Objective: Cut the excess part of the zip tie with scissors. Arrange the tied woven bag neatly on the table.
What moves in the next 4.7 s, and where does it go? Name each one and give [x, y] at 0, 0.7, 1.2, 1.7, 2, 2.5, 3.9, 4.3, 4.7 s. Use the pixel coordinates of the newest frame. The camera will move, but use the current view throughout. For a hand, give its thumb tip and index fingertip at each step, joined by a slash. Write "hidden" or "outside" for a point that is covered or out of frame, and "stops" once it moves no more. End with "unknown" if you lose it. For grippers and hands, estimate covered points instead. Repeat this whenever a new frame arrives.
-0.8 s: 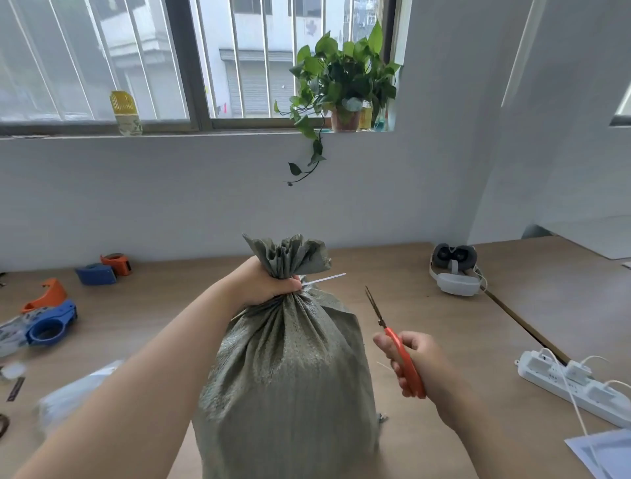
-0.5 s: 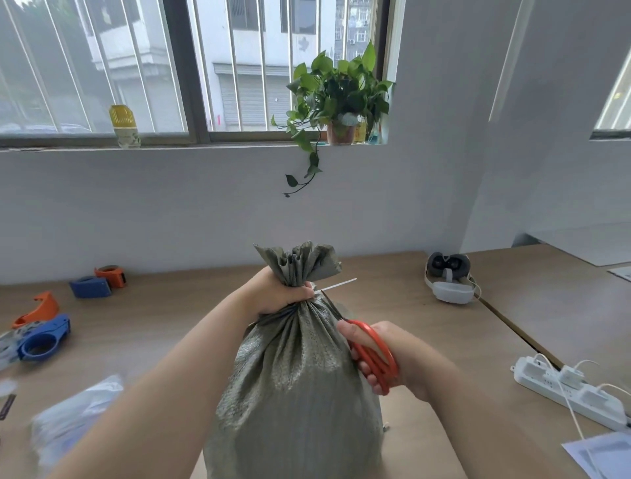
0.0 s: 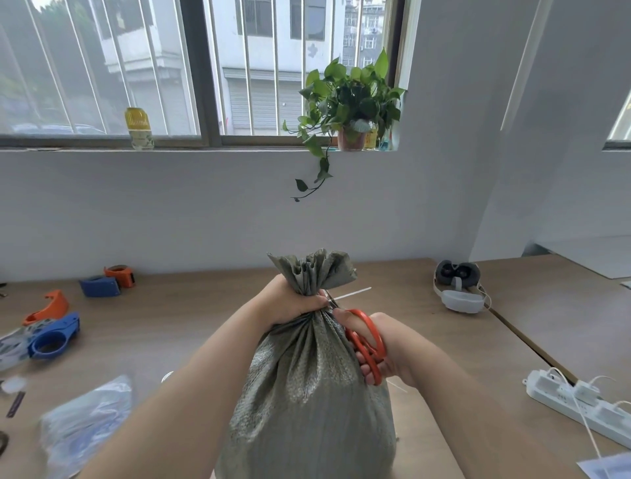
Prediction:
gray-green woven bag: [309, 383] [309, 387] [303, 388] [300, 400] [304, 399] [309, 400] [281, 408] stops
orange-handled scissors: [358, 336] [356, 338] [384, 343] [420, 439] [431, 472] outside outside stops
left hand: [322, 303]/[325, 299] [324, 302]/[326, 299] [315, 304]/[313, 303] [307, 303]/[307, 301] [312, 303]/[309, 302] [320, 307]/[318, 307] [250, 329]/[237, 309] [184, 399]/[192, 382] [176, 419]/[198, 416]
right hand: [328, 311]/[347, 345] [328, 319]/[345, 350] [358, 323]/[374, 350] [417, 455]/[432, 464] outside outside [334, 340]/[325, 336] [330, 355]/[325, 343] [331, 376]/[326, 366]

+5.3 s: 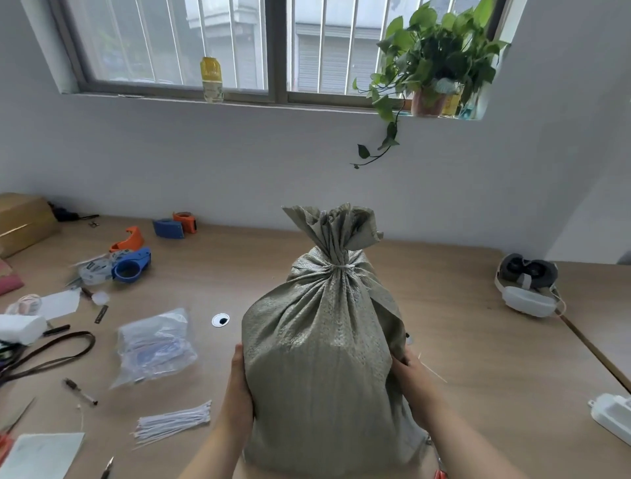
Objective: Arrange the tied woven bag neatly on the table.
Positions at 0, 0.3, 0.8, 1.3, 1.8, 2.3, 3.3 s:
gray-green woven bag: [327, 351] [324, 328] [328, 248] [335, 222] [334, 222] [329, 224] [328, 229]
left hand: [243, 343]/[277, 343] [241, 302]/[272, 308] [265, 226]/[294, 232] [283, 209]/[300, 216] [287, 211]/[302, 217] [283, 220]/[298, 224] [280, 230]/[288, 228]
right hand: [375, 353]/[370, 344] [371, 339]/[366, 327] [366, 257]/[368, 253] [365, 232]/[367, 222] [361, 232]/[363, 225] [356, 234]/[360, 227] [358, 238]/[369, 227]

